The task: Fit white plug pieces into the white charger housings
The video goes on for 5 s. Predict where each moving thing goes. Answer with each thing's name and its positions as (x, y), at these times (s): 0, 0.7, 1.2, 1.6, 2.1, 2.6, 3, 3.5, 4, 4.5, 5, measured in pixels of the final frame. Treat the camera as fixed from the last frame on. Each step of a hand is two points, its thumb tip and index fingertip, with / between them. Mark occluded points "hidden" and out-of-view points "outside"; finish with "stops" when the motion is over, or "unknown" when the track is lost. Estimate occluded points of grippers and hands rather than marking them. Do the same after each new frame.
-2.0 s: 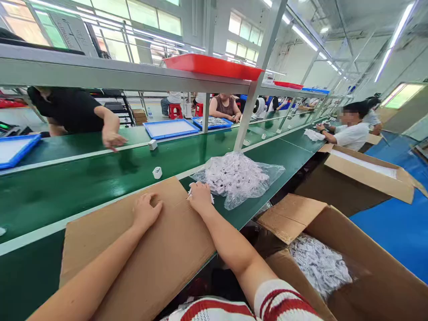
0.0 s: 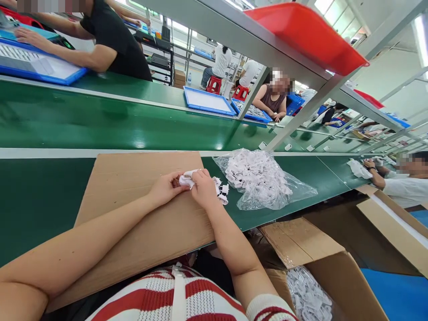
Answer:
white charger housing: (183, 181) (185, 170) (154, 152) (121, 134) stops
white plug piece: (189, 180) (189, 167) (153, 146) (118, 127) stops
white plug piece: hidden hidden hidden (199, 174) (169, 177) stops
left hand: (189, 185)/(188, 175) (185, 172)/(179, 170) unknown
right hand: (195, 183)/(186, 181) (194, 178)/(193, 166) (208, 177)/(204, 173) (200, 173)/(196, 165) (166, 176)/(166, 167) (163, 175)/(173, 160) (167, 172)/(170, 168) (167, 174)/(169, 169) stops

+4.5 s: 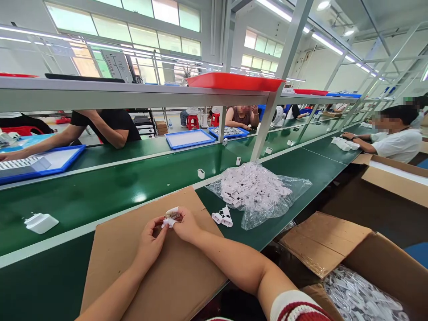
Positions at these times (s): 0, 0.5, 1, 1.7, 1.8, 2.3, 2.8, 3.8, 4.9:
white charger housing: (201, 174) (201, 174) (201, 174) (201, 174) (201, 174) (171, 186) (164, 222) (162, 223) hidden
white plug piece: (168, 222) (169, 222) (177, 213) (178, 217) (177, 218) (180, 208) (186, 209) (173, 217) hidden
left hand: (168, 223)/(165, 218) (169, 222)/(166, 218) (166, 222)/(163, 217) (161, 196)/(161, 186) (165, 192)/(165, 179) (173, 190)/(170, 189) (181, 223)/(178, 216) (176, 223)/(174, 224) unknown
right hand: (163, 222)/(165, 215) (164, 223)/(165, 217) (176, 214)/(173, 207) (180, 220)/(171, 212) (181, 221)/(172, 213) (178, 210)/(176, 206) (184, 212)/(182, 206) (180, 218)/(170, 219) (187, 213)/(191, 207)

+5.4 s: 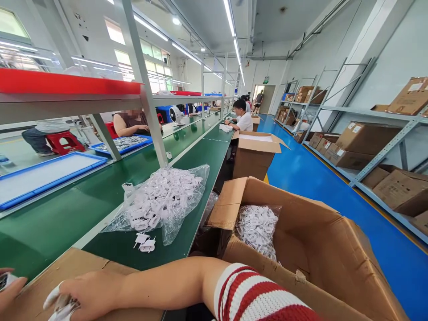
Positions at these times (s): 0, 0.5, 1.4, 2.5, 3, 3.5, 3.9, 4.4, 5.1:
white charger housing: hidden hidden (99, 284) (61, 288) outside outside stops
white charger housing: (128, 188) (128, 188) (128, 188) (128, 188) (128, 188) (128, 188) (128, 188) (128, 188) outside
white plug piece: (62, 311) (87, 276) (103, 275) (53, 287) outside outside stops
right hand: outside/(63, 309) (56, 296)/(53, 286) (76, 300)/outside (71, 288)/(57, 280) (60, 303)/(56, 288) (83, 278)/(79, 266) (106, 265)/(103, 255) (65, 309)/(44, 307) (44, 307)/(70, 292)

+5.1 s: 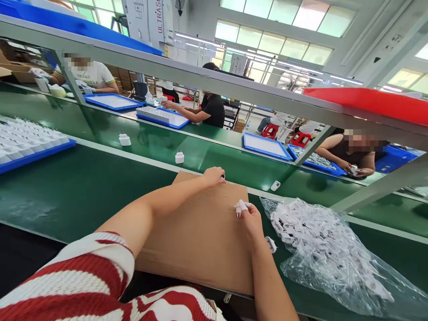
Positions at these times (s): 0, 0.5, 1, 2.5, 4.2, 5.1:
white charger housing: (223, 177) (225, 203) (224, 201) (224, 203) (181, 157) (181, 157)
white charger housing: (276, 185) (276, 185) (276, 185) (276, 185) hidden (221, 205)
white plug piece: (240, 208) (243, 208) (242, 205) (228, 204) (181, 154) (181, 154)
white plug piece: (271, 244) (271, 244) (271, 244) (271, 244) (240, 226) (241, 207)
left hand: (224, 182)/(221, 178) (223, 207)/(222, 202) (224, 208)/(224, 199) (223, 210)/(220, 209) unknown
right hand: (236, 199)/(238, 204) (232, 209)/(237, 198) (236, 207)/(238, 200) (228, 207)/(221, 203) (234, 222)/(236, 213) (236, 205)/(238, 200)

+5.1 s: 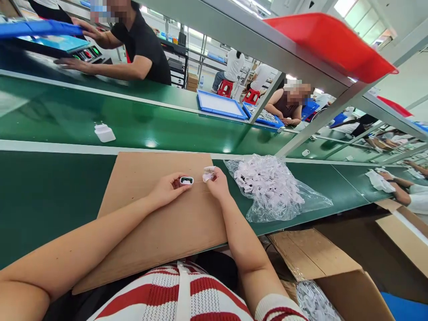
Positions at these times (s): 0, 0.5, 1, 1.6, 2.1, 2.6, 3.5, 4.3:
white charger housing: (187, 181) (185, 181) (188, 180) (189, 185) (177, 151) (179, 142) (111, 145) (111, 145)
white plug piece: (208, 177) (191, 181) (192, 179) (192, 183) (176, 147) (177, 137) (105, 138) (105, 138)
left hand: (191, 185)/(189, 178) (190, 185)/(189, 176) (189, 185)/(189, 176) (187, 185)/(185, 185) (182, 155)/(179, 154) (172, 150)/(161, 138) (169, 200)/(174, 194) (168, 200)/(173, 193)
right hand: (203, 176)/(204, 170) (193, 181)/(185, 174) (193, 182)/(183, 179) (192, 181)/(183, 179) (197, 177)/(196, 165) (198, 180)/(190, 166) (198, 178)/(191, 170) (199, 177)/(193, 171)

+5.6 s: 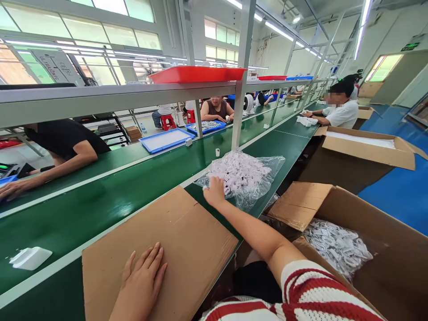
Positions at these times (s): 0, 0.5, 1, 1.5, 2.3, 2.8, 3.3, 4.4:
white plug piece: hidden hidden hidden (212, 193) (200, 211) (166, 245) (162, 249) (162, 247)
left hand: (161, 264)/(164, 249) (163, 262)/(165, 247) (163, 263)/(164, 249) (163, 262)/(165, 248) (169, 263)/(167, 247) (162, 257)/(162, 244) (151, 256)/(162, 245) (148, 255)/(155, 254)
right hand: (206, 189)/(205, 179) (221, 172)/(228, 164) (215, 188)/(216, 178) (213, 196)/(206, 186) (203, 210)/(194, 210) (171, 241)/(160, 247) (159, 248)/(159, 247) (163, 245)/(152, 244)

